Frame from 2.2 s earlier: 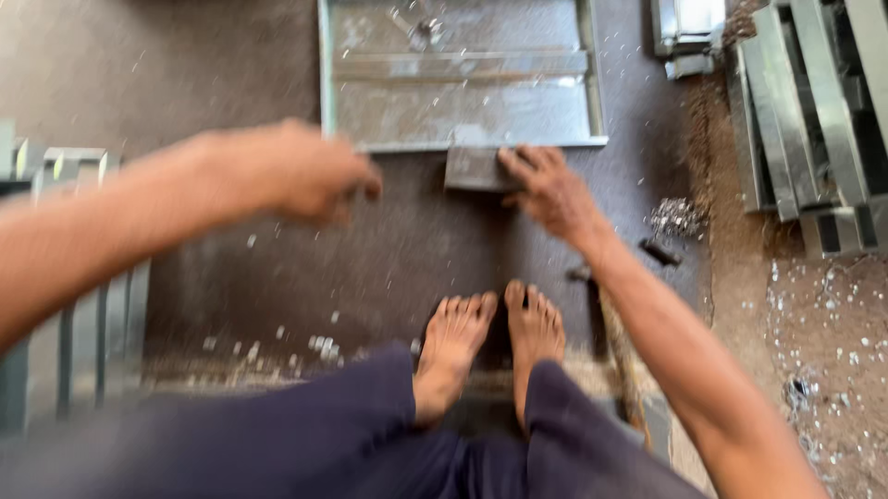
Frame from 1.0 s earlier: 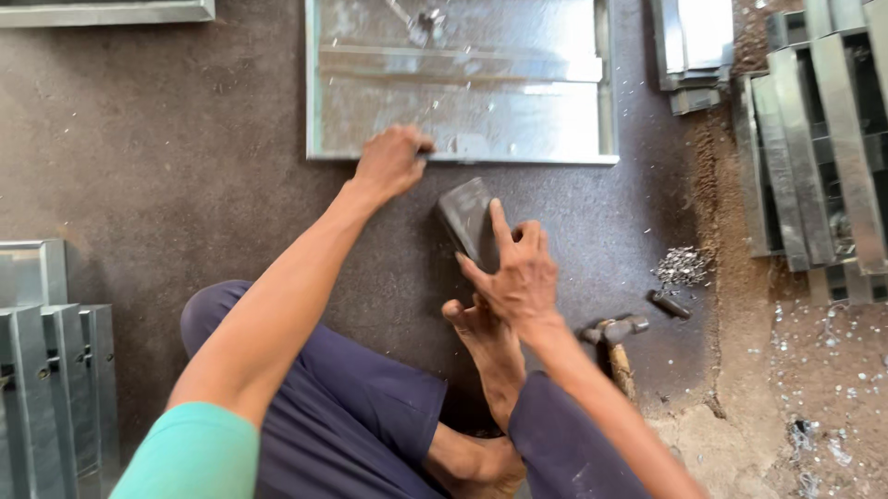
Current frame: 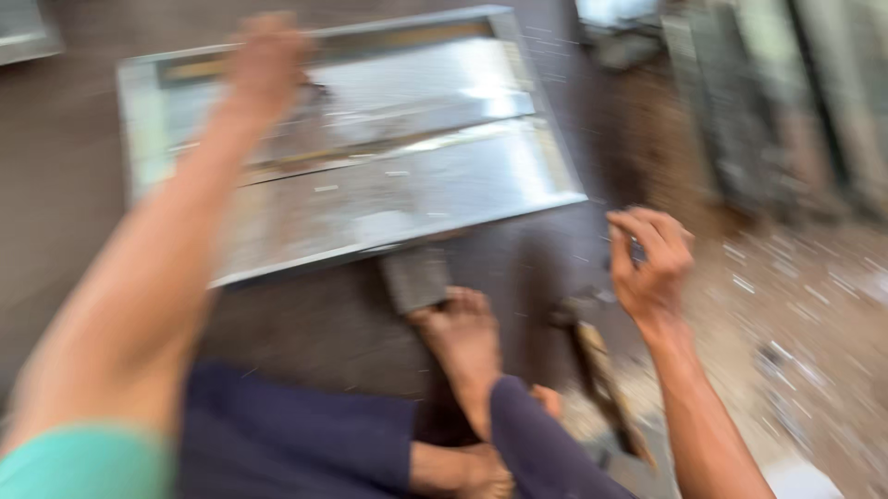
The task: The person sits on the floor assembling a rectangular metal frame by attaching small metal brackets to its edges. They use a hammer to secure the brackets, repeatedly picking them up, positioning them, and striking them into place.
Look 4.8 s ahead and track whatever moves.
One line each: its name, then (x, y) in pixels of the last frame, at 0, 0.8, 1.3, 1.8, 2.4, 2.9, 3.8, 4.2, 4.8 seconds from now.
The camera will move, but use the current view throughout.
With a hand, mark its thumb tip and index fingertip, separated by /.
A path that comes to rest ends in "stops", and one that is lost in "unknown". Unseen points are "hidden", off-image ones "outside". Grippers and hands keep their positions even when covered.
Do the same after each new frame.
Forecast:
rectangular galvanized metal panel: (354, 146) (354, 146) (354, 146) (354, 146) (310, 106) (334, 104) (341, 204) (302, 225) (351, 151)
curved metal wire handle: hidden (375, 338) (426, 344) (412, 334) (323, 161) (349, 145) hidden hidden hidden
dark-headed hammer with thick wooden handle: (604, 381) (604, 381) (604, 381) (604, 381) (604, 381) (604, 381) (577, 357) (630, 405) (694, 437)
left hand: (305, 70)/(306, 53) (368, 356)/(358, 335) (417, 387)/(414, 367) (366, 326)/(340, 293) (258, 165)/(216, 59) (245, 158)/(263, 82) (341, 324)/(410, 279) (345, 350)/(409, 296) (365, 313)/(424, 247)
right hand: (622, 224)/(621, 216) (667, 248)/(666, 245) (443, 333)/(442, 319) (445, 320)/(439, 304) (374, 138)/(382, 132) (385, 133)/(414, 105) (540, 365)/(579, 331) (651, 470)/(659, 462) outside

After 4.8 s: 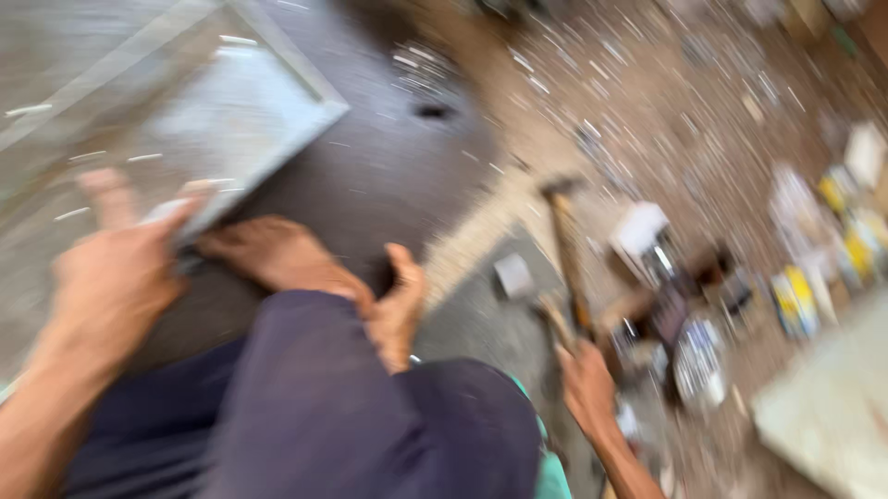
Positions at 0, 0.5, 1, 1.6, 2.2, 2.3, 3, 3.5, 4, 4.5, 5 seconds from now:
rectangular galvanized metal panel: (111, 139) (124, 188) (145, 184) (170, 226) (129, 157) (129, 157) (129, 157) (129, 157) (129, 157) (232, 50) (91, 2)
small ball-peen hammer with wooden handle: (559, 326) (289, 221) (400, 142) (428, 254) (470, 292) (470, 292) (470, 292) (470, 292) (470, 292) (481, 215) (287, 222)
left hand: (174, 279)/(202, 197) (177, 287)/(221, 229) (181, 299)/(222, 233) (189, 337)/(215, 255) (325, 258)/(332, 226) (427, 243)/(437, 219) (490, 224)/(497, 219) (516, 210)/(529, 197) (524, 269)/(529, 254) (277, 182)/(242, 148) outside
right hand: (563, 359)/(574, 352) (323, 285)/(330, 280) (302, 264)/(321, 263) (404, 320)/(414, 306) (511, 234)/(508, 230) (522, 229)/(523, 225) (531, 216)/(532, 206) (511, 221)/(504, 213) (646, 315)/(644, 307) (485, 197)/(485, 186) (447, 90)/(450, 87)

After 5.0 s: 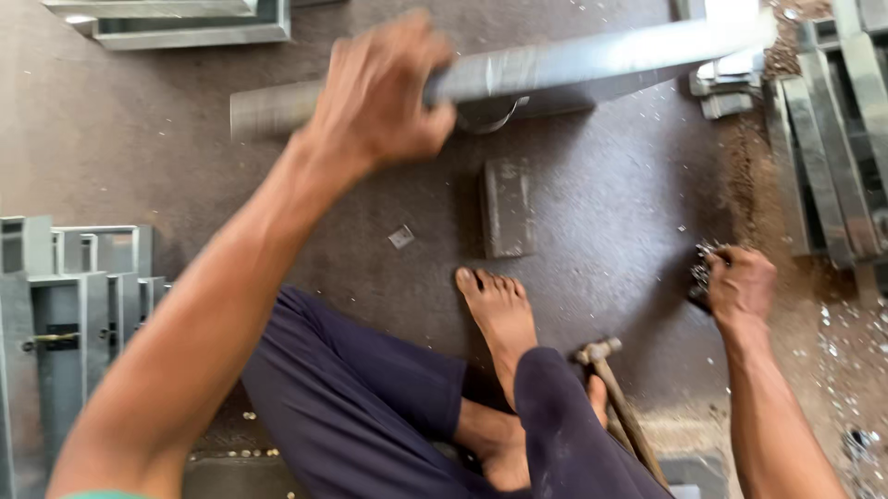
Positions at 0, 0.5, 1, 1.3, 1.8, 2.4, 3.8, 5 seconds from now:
rectangular galvanized metal panel: (506, 76) (464, 68) (476, 53) (475, 49) (534, 162) (602, 159) (538, 94) (608, 98)
curved metal wire handle: (491, 126) (489, 40) (482, 47) (488, 55) hidden hidden (589, 105) hidden
left hand: (437, 108)/(428, 82) (436, 49)/(424, 21) (435, 51)/(427, 22) (439, 60)/(438, 26) (477, 256)/(503, 220) (513, 207)/(564, 171) (516, 93)/(509, 81) (554, 164)/(569, 98)
right hand: (715, 255)/(719, 254) (615, 204)/(618, 192) (434, 63)/(432, 50) (444, 71)/(449, 62) (509, 220)/(492, 213) (612, 242)/(581, 216) (544, 120)/(542, 105) (565, 154)/(559, 141)

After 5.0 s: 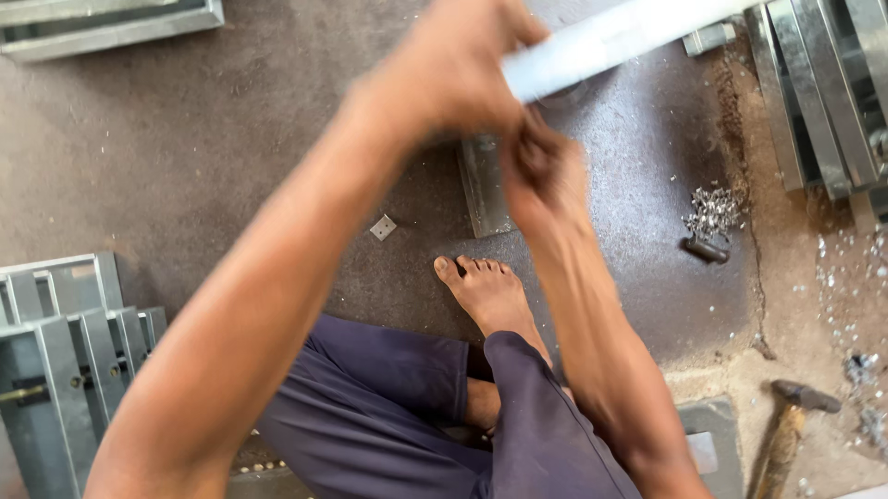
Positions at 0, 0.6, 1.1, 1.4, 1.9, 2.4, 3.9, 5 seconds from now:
rectangular galvanized metal panel: (583, 55) (529, 170) (523, 171) (514, 172) (526, 164) (517, 133) (458, 101) (458, 101)
small ball-peen hammer with wooden handle: hidden hidden (623, 348) (547, 271) (560, 253) (633, 367) (602, 313) (602, 313)
small flat metal bracket: (383, 227) (383, 227) (383, 227) (383, 227) hidden hidden hidden (482, 240)
left hand: (528, 133)/(540, 59) (479, 286)/(523, 237) (470, 273)/(517, 230) (468, 270)/(514, 227) (468, 259)/(515, 227) (450, 221)/(484, 186) (420, 32)/(410, 30) (475, 243)/(466, 220)
right hand: (539, 121)/(533, 106) (557, 278)/(554, 266) (617, 408)/(621, 385) (565, 326)/(566, 327) (582, 317)/(589, 335) (648, 405)/(661, 415) (716, 209)/(719, 203) (493, 250)/(497, 240)

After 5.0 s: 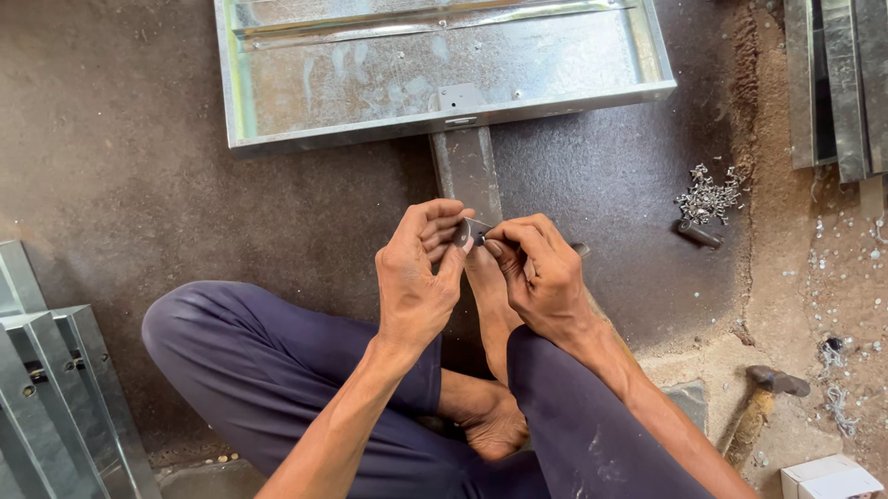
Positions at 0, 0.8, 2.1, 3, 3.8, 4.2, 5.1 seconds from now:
rectangular galvanized metal panel: (444, 42) (444, 42) (444, 42) (435, 58) (401, 103) (398, 94) (403, 116)
small ball-peen hammer with wooden handle: (588, 284) (588, 284) (588, 284) (588, 284) (588, 284) (611, 302) (657, 250)
small flat metal bracket: (473, 225) (476, 235) (508, 233) (474, 224) hidden hidden hidden
left hand: (467, 232)/(456, 204) (471, 252)/(466, 236) (483, 239)/(493, 217) (387, 108)/(396, 108) (416, 222)/(424, 209) (415, 217)/(425, 201) (414, 216)/(417, 198)
right hand: (488, 240)/(494, 229) (491, 256)/(481, 237) (503, 233)/(505, 216) (669, 76)/(643, 80) (628, 193)/(624, 176) (630, 344)/(639, 335) (516, 243)/(519, 242)

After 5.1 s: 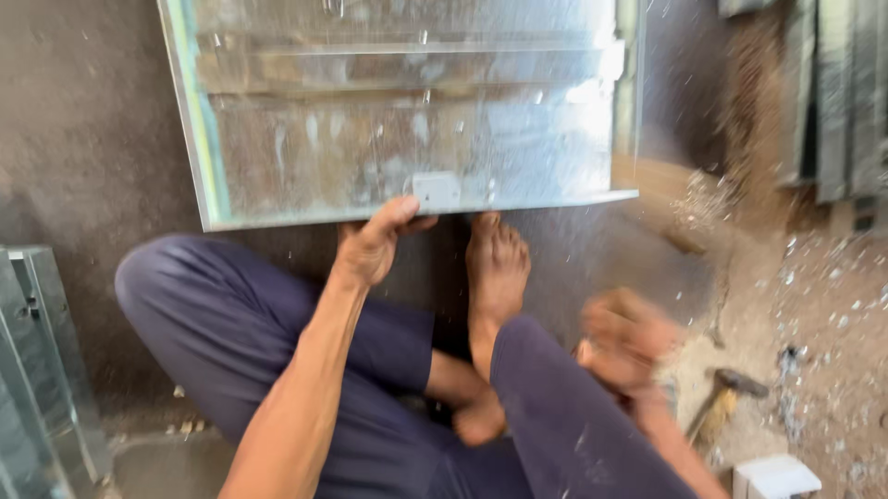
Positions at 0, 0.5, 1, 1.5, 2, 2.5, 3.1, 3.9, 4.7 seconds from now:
rectangular galvanized metal panel: (409, 80) (414, 61) (406, 70) (402, 70) outside outside outside outside outside
small ball-peen hammer with wooden handle: (652, 249) (569, 252) (544, 261) (591, 307) (523, 247) stops
small white cardboard box of hardware: (774, 480) (774, 480) (774, 480) (774, 480) (774, 480) (774, 480) (806, 494) outside outside
left hand: (410, 192)/(415, 172) (408, 195)/(407, 168) (405, 198)/(414, 181) (403, 204)/(420, 194) (826, 429)/(809, 398) (781, 438)/(797, 392) (629, 260)/(629, 236) (610, 250)/(607, 224) (726, 154)/(700, 130)
right hand: (514, 230)/(517, 229) (543, 271)/(549, 284) (542, 284)/(548, 280) (606, 334)/(612, 327) (844, 489)/outside outside (773, 460)/(822, 489) outside outside

